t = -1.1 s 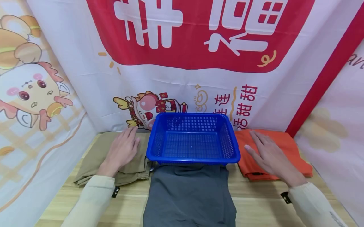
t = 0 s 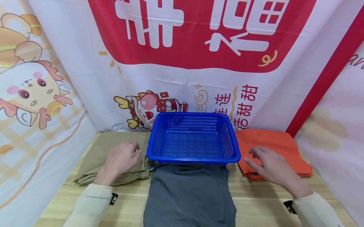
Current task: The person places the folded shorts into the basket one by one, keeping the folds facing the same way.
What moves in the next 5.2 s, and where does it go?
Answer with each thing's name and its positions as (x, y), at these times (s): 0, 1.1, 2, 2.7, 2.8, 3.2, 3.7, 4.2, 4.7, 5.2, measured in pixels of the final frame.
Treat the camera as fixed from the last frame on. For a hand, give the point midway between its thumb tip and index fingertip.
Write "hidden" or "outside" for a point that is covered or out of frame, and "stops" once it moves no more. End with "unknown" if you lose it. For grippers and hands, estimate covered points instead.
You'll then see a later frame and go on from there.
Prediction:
left hand: (138, 151) (148, 167) (159, 170) (164, 174) (165, 174) (167, 175) stops
right hand: (242, 157) (226, 171) (218, 171) (215, 173) (215, 174) (215, 172) (216, 173) (217, 178) (215, 177) (211, 173)

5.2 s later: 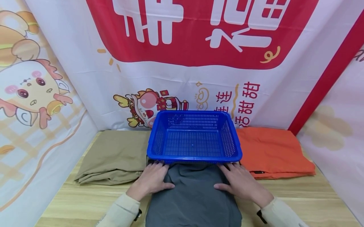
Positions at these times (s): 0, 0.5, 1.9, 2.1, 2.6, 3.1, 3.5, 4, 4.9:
dark gray folded shorts: (194, 196) (194, 197) (195, 200) (195, 200) (195, 202) (197, 201) (199, 195) (202, 169) (200, 126)
left hand: (170, 175) (170, 177) (169, 186) (171, 189) (164, 196) (165, 196) (166, 190) (164, 165) (160, 122)
right hand: (212, 172) (215, 176) (212, 186) (213, 189) (214, 190) (216, 185) (220, 181) (229, 164) (228, 121)

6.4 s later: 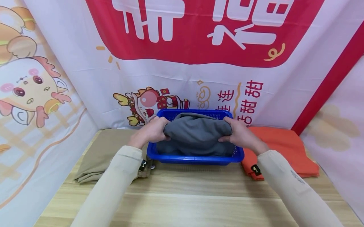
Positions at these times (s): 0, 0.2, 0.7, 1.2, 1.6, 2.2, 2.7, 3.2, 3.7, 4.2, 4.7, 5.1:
left hand: (169, 137) (169, 138) (171, 135) (172, 129) (173, 126) (178, 133) (177, 144) (179, 143) (179, 140) (172, 135) (174, 147) (173, 152)
right hand: (217, 134) (215, 135) (214, 133) (210, 131) (209, 128) (206, 134) (204, 143) (204, 145) (204, 141) (208, 142) (206, 147) (208, 149)

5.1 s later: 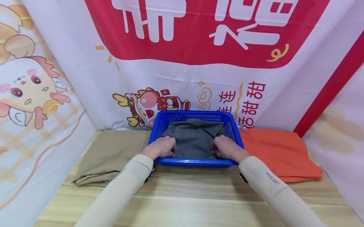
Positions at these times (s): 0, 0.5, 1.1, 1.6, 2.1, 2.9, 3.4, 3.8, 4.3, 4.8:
left hand: (173, 154) (174, 152) (178, 138) (174, 139) (177, 141) (177, 141) (178, 140) (181, 144) (181, 147) (179, 138)
right hand: (209, 151) (212, 150) (208, 138) (216, 136) (211, 137) (212, 151) (220, 147) (214, 147) (208, 147) (208, 147)

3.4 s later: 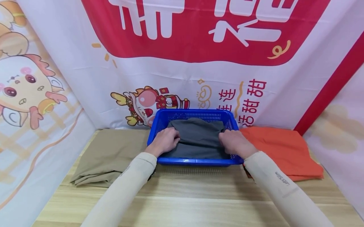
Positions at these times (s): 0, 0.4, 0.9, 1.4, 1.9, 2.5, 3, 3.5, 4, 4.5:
left hand: (178, 139) (181, 143) (181, 146) (179, 137) (178, 148) (178, 141) (178, 138) (169, 130) (143, 129) (126, 137)
right hand: (220, 146) (214, 146) (207, 146) (208, 146) (210, 151) (212, 143) (215, 146) (214, 142) (224, 137) (230, 147)

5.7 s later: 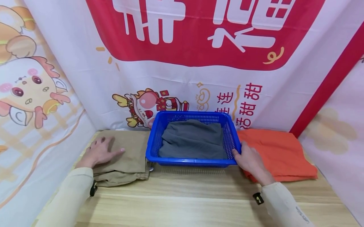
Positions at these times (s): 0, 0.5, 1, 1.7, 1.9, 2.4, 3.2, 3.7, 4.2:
khaki folded shorts: (115, 158) (117, 160) (115, 173) (116, 182) (116, 183) (120, 193) (141, 203) (169, 206) (190, 202)
left hand: (116, 143) (120, 153) (118, 166) (114, 161) (112, 158) (114, 168) (134, 180) (155, 183) (175, 182)

